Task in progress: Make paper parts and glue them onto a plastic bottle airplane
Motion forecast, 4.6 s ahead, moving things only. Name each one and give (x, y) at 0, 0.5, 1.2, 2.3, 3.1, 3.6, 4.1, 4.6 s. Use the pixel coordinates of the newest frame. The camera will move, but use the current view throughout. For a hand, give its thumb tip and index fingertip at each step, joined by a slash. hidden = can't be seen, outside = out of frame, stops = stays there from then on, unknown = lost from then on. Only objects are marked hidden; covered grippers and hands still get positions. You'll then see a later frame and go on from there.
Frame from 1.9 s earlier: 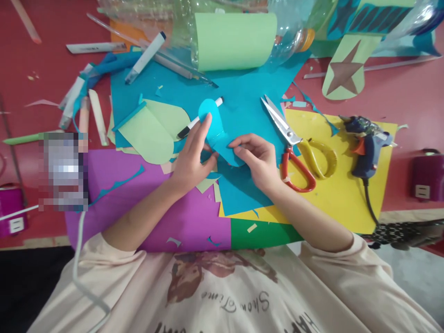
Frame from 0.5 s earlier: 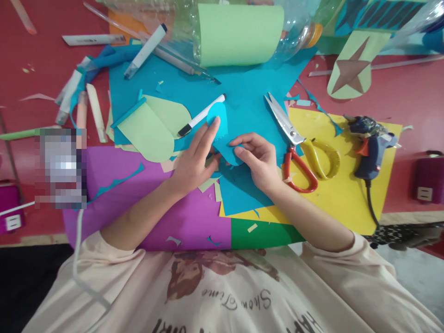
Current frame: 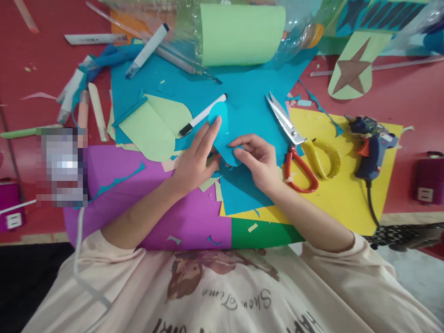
small rounded blue paper cutout: (224, 135) (224, 135) (224, 136) (222, 157) (230, 157) (229, 160) (229, 160) (226, 150)
left hand: (222, 158)/(221, 122) (222, 159)/(221, 123) (223, 158)/(225, 122) (212, 143)/(219, 137) (223, 154)/(228, 146) (223, 153)/(226, 150) (227, 155)/(224, 151) (221, 146)/(214, 139)
right hand: (232, 149)/(230, 148) (233, 146)/(232, 147) (233, 147)/(231, 146) (236, 154)/(232, 146) (233, 153)/(231, 157) (232, 157)/(228, 160) (231, 155)/(227, 158) (234, 146)/(232, 134)

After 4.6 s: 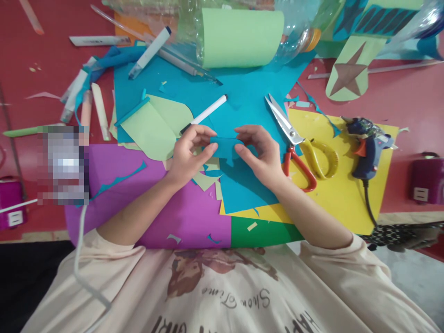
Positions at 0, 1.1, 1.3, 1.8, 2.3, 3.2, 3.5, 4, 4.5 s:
small rounded blue paper cutout: (226, 149) (224, 162) stops
left hand: (221, 145)/(214, 138) (224, 160)/(226, 139) (224, 160)/(227, 138) (228, 158)/(222, 136) (226, 154)/(218, 158) (226, 155)/(217, 161) (227, 157)/(219, 160) (224, 154)/(219, 160) (228, 154)/(220, 161)
right hand: (234, 145)/(232, 134) (224, 159)/(226, 160) (225, 158)/(226, 161) (223, 158)/(226, 160) (224, 156)/(227, 157) (223, 156)/(226, 157) (223, 157)/(226, 159) (222, 159)/(227, 162) (225, 154)/(226, 158)

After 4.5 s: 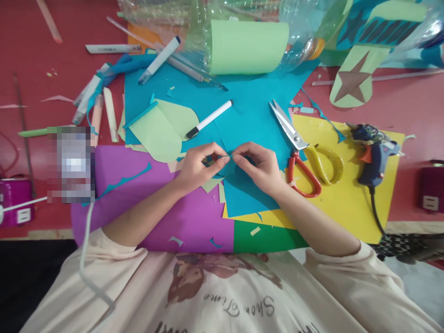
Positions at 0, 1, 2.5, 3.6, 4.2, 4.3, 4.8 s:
small rounded blue paper cutout: (229, 165) (230, 161) (229, 157) (228, 165) (225, 161) (223, 163) (183, 136)
left hand: (233, 157)/(224, 164) (227, 156)/(221, 161) (223, 145)/(216, 154) (234, 158)/(225, 163) (227, 149)/(222, 154) (229, 152)/(225, 157) (179, 115)/(176, 126)
right hand: (230, 157)/(231, 161) (235, 155)/(239, 142) (253, 132)/(252, 142) (230, 156)/(230, 160) (231, 155)/(234, 161) (224, 163)/(233, 167) (231, 156)/(228, 162)

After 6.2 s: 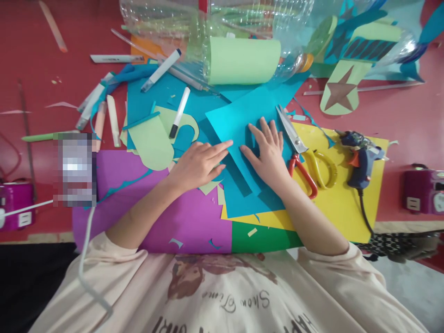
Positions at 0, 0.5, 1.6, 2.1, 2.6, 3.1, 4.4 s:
rectangular blue paper sheet: (250, 141) (246, 161) (236, 168) (235, 178) (237, 179) (230, 166) (235, 183)
left hand: (223, 165)/(230, 155) (221, 172)/(227, 178) (170, 130)/(185, 157) (209, 159)/(207, 163) (232, 183)/(242, 170) (225, 186)/(243, 180) (233, 200)/(235, 169)
right hand: (239, 147)/(245, 127) (238, 150)/(228, 139) (261, 132)/(264, 116) (255, 141)/(254, 138) (252, 142)/(250, 139) (252, 141)/(238, 136) (232, 192)/(230, 168)

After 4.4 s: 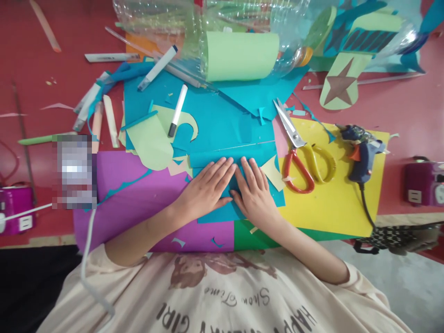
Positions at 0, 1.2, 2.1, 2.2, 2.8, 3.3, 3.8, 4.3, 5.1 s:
left hand: (234, 198)/(235, 166) (234, 199)/(235, 168) (233, 199)/(235, 168) (233, 199)/(235, 168) (232, 198)/(236, 170) (232, 192)/(237, 168) (231, 189)/(237, 168) stops
right hand: (232, 190)/(230, 166) (232, 191)/(233, 171) (243, 194)/(247, 172) (243, 194)/(246, 171) (243, 194)/(245, 170) (246, 194)/(246, 171) (239, 196)/(235, 173) (238, 196)/(235, 173) (238, 184)/(237, 165)

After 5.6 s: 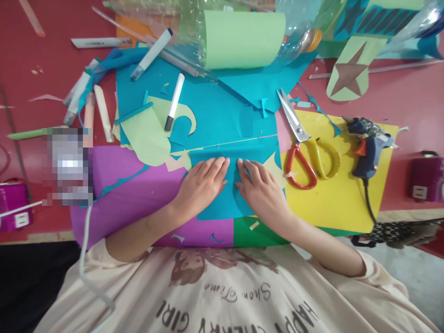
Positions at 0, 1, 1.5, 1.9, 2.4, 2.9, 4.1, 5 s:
rectangular blue paper sheet: (235, 178) (235, 178) (234, 180) (234, 180) (233, 181) (231, 181) (230, 181) (245, 188)
left hand: (225, 179)/(229, 161) (225, 179)/(229, 160) (226, 178)/(229, 160) (224, 178)/(228, 163) (227, 184)/(221, 165) (216, 185)/(199, 169) (206, 175)/(197, 153) (233, 170)/(239, 157)
right hand: (238, 180)/(237, 161) (240, 174)/(233, 157) (238, 167)/(226, 151) (241, 171)/(226, 149) (239, 175)/(223, 147) (269, 171)/(251, 144) (255, 168)/(261, 143) (294, 155)/(307, 137)

